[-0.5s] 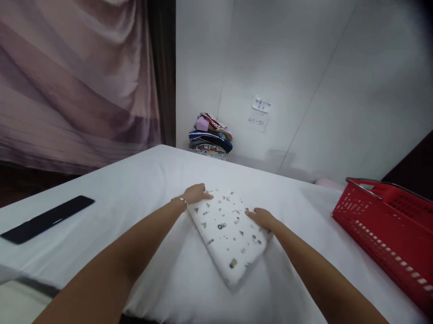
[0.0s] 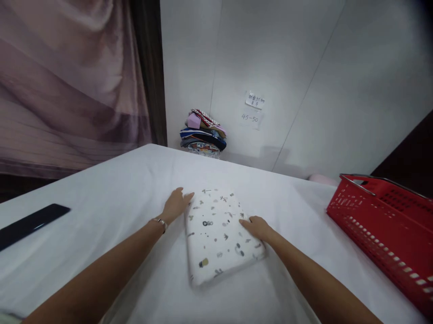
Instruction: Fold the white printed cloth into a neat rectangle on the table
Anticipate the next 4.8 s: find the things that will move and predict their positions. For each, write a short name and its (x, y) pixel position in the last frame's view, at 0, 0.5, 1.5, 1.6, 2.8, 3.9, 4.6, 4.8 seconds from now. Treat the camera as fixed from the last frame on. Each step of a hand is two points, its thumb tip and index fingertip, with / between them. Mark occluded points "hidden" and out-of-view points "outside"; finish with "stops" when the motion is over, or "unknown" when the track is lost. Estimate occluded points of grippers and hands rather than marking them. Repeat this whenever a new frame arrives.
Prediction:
white printed cloth: (221, 233) (213, 221) (205, 212) (202, 215) (205, 212) stops

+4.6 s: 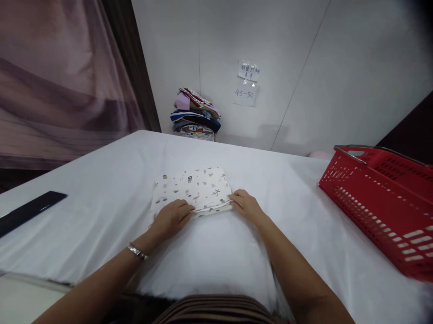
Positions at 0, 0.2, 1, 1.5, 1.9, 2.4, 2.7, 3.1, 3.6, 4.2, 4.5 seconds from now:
left hand: (192, 213)/(193, 212) (194, 213)/(194, 210) (209, 204)/(208, 207) (211, 211)/(208, 212) (209, 205)/(207, 207) (208, 208)/(206, 212) (209, 209)/(209, 210) (211, 208)/(209, 208) (209, 210)/(209, 208) (173, 221)/(176, 218) (165, 222)/(175, 218)

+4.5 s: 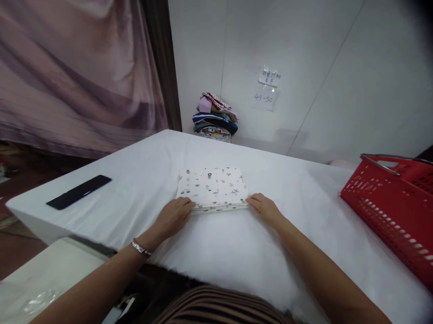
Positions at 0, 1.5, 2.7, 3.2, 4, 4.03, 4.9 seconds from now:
left hand: (188, 210)/(196, 208) (201, 205)/(202, 194) (206, 186)/(203, 177) (204, 178)/(198, 171) (205, 179)/(199, 171) (205, 179)/(199, 171) (185, 209)/(185, 204)
right hand: (253, 205)/(244, 202) (229, 195)/(224, 186) (224, 180)/(230, 172) (224, 180)/(230, 173) (215, 185)/(219, 177) (218, 185)/(222, 178) (239, 196)/(236, 190)

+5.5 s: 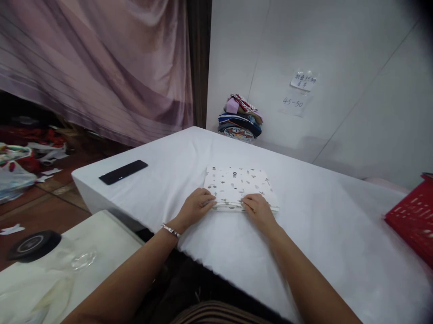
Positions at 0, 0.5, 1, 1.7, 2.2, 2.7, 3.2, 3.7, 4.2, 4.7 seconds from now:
left hand: (214, 202)/(216, 200) (214, 200)/(215, 204) (216, 206)/(216, 203) (205, 205)/(210, 202) (201, 205)/(206, 202) (222, 209)/(228, 198) (223, 211)/(230, 200) (225, 211)/(227, 203) (225, 182)/(222, 174) (224, 185)/(222, 176)
right hand: (244, 204)/(239, 202) (246, 203)/(241, 202) (244, 207)/(239, 204) (245, 207)/(238, 203) (243, 209)/(236, 205) (243, 209)/(236, 205) (271, 217)/(262, 208) (252, 197)/(252, 188) (247, 190)/(249, 181) (244, 180)/(248, 173)

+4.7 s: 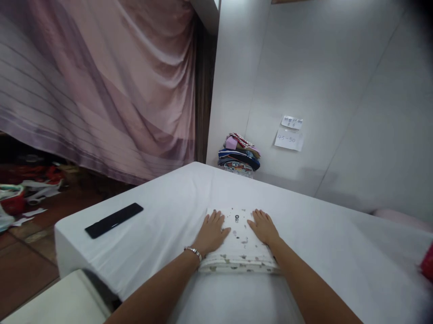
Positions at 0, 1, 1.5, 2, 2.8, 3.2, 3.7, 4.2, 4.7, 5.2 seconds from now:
white printed cloth: (238, 238) (249, 235) (255, 233) (262, 239) (262, 243) (262, 242) (262, 241) (261, 242) (260, 243) (257, 241)

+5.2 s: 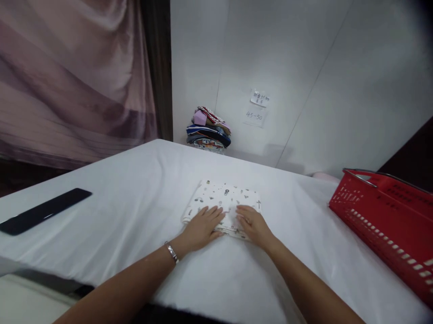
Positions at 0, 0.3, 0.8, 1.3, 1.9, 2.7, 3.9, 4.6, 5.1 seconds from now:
left hand: (222, 235)/(227, 216) (222, 237)/(227, 216) (215, 205)/(211, 194) (215, 206)/(212, 195) (205, 200)/(196, 196) (192, 192)/(185, 186) (177, 202)/(180, 200) stops
right hand: (240, 220)/(233, 217) (241, 216)/(245, 205) (240, 216)/(244, 206) (242, 202)/(247, 193) (258, 221)/(265, 209) (243, 230)/(240, 214) (232, 237)/(226, 225) stops

